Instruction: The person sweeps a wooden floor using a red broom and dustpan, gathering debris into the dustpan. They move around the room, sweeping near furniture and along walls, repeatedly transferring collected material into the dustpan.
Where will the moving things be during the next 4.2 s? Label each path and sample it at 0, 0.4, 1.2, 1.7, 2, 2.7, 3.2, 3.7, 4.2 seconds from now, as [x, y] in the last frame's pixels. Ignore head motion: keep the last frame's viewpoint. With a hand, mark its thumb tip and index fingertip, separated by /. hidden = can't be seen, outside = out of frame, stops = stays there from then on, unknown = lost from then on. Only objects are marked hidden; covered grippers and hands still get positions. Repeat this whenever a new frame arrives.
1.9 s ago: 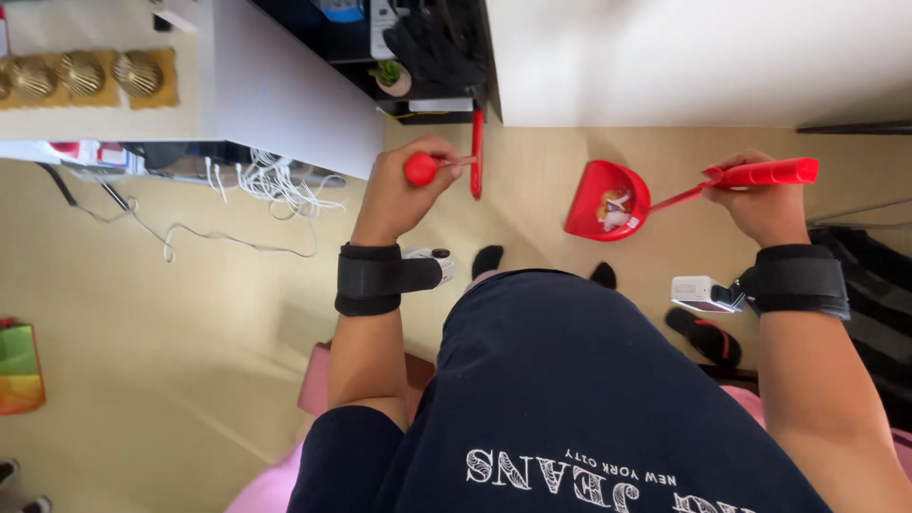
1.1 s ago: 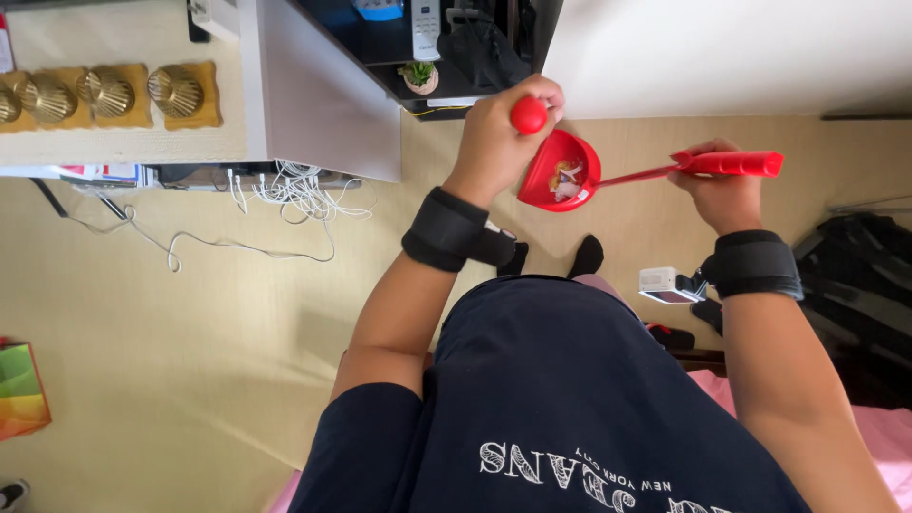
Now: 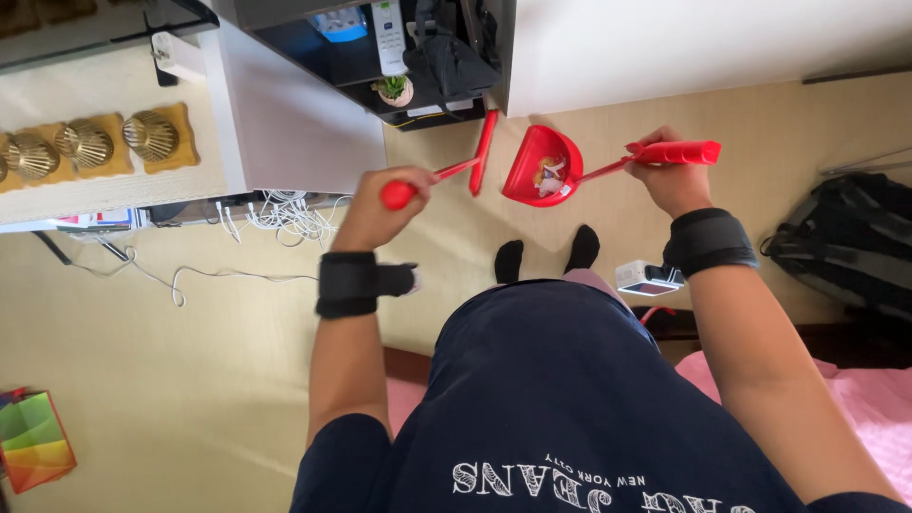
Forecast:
red broom: [456, 168] [380, 183] [477, 185] [491, 164] [502, 136] [497, 95] [485, 140] [459, 182] [409, 205]
left hand: [425, 200]/[424, 196] [415, 219]/[418, 215] [483, 213]/[483, 202] [503, 167]/[498, 162] [522, 130]/[520, 127] [516, 89]/[515, 91] [480, 166]/[479, 164] [440, 227]/[437, 224] [437, 252]/[443, 246]

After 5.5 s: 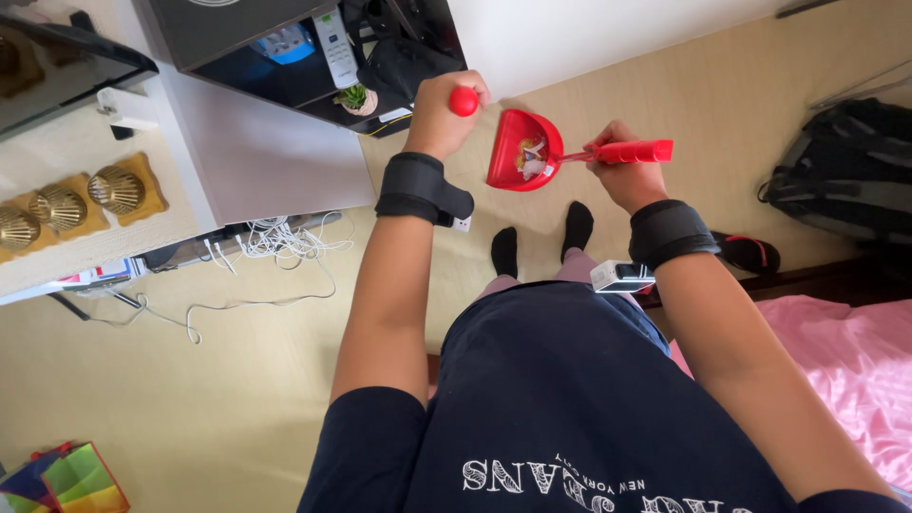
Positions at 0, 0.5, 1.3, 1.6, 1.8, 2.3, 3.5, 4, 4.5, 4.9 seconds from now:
red broom: [463, 101] [447, 170] [378, 241] [395, 246] [425, 232] [590, 190] [462, 257] [652, 201] [684, 216] [698, 289]
red long-handled dustpan: [543, 154] [545, 157] [538, 166] [588, 151] [639, 131] [673, 122] [749, 127] [766, 121] outside outside
left hand: [477, 97]/[483, 100] [458, 175]/[451, 177] [398, 280]/[400, 282] [395, 321]/[387, 309] [435, 303]/[428, 304] [576, 268]/[569, 263] [462, 325]/[453, 325] [626, 281]/[610, 283] [708, 327]/[685, 331] [717, 365]/[694, 363]
right hand: [587, 162]/[599, 149] [587, 165]/[598, 153] [603, 143]/[618, 125] [661, 121]/[677, 102] [697, 99]/[712, 76] [715, 90]/[729, 68] [890, 116]/outside [900, 104]/outside outside outside

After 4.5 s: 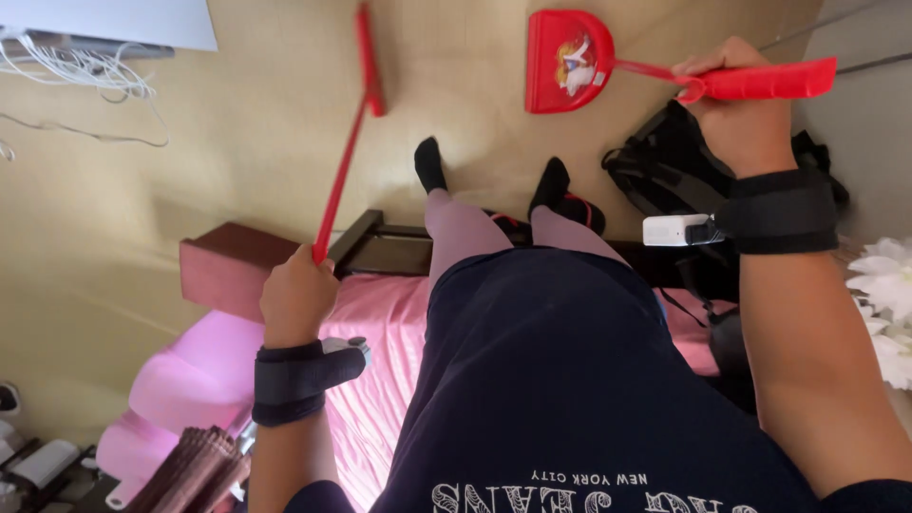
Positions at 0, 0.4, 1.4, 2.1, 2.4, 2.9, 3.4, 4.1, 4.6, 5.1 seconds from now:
red broom: [351, 150] [395, 229] [461, 172] [519, 175] [512, 165] [476, 132] [453, 128] [136, 228] [157, 153] [139, 138]
red long-handled dustpan: [591, 63] [634, 75] [631, 123] [636, 128] [637, 133] [624, 143] [604, 163] [386, 98] [349, 89] [356, 90]
left hand: [329, 262]/[317, 261] [372, 299]/[364, 293] [393, 279]/[385, 265] [481, 248]/[472, 247] [459, 223]/[451, 215] [452, 175]/[452, 183] [380, 160]/[367, 155] [103, 268]/[92, 267] [180, 194]/[183, 194] [92, 211]/[83, 206]
right hand: [683, 97]/[697, 89] [707, 104]/[719, 102] [726, 138]/[740, 138] [725, 132]/[731, 133] [734, 125]/[740, 121] [723, 116]/[739, 108] [678, 108]/[702, 92] [452, 73]/[472, 54] [419, 84]/[432, 62] [419, 88]/[433, 73]

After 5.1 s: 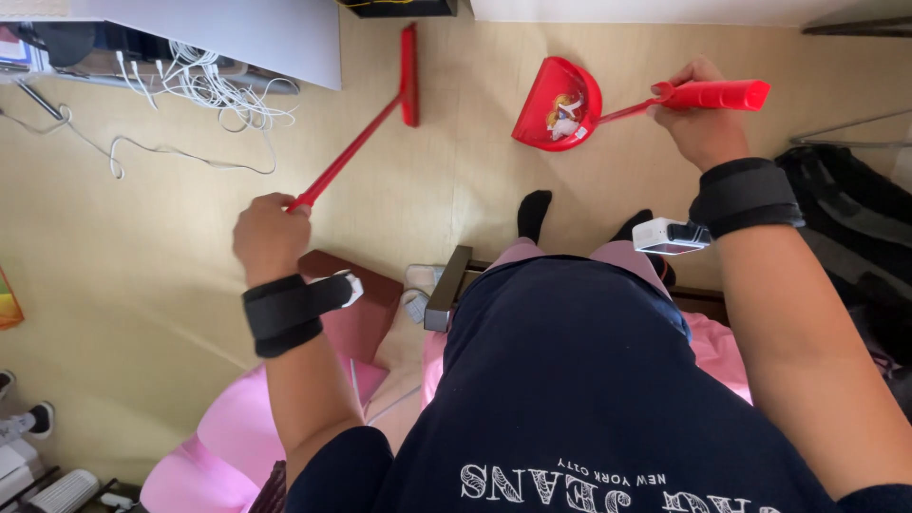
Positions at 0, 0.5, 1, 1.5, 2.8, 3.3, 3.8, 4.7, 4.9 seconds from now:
red broom: [359, 143] [458, 153] [648, 112] [777, 107] [694, 115] [485, 84] [485, 168] [297, 108] [284, 101]
red long-handled dustpan: [579, 110] [579, 119] [710, 160] [809, 181] [816, 183] [673, 141] [623, 134] [552, 120] [497, 112]
left hand: [305, 208]/[294, 203] [410, 211]/[401, 210] [546, 157]/[546, 147] [698, 131]/[694, 121] [598, 151]/[603, 143] [415, 170]/[413, 142] [416, 226]/[418, 201] [277, 175]/[276, 167] [266, 155]/[267, 153]
right hand: [650, 110]/[676, 95] [648, 118]/[671, 101] [796, 203]/[833, 200] [869, 259]/[905, 265] [889, 228]/outside [763, 173]/[792, 169] [720, 149]/[749, 138] [638, 123]/[655, 106] [586, 111]/[598, 88]

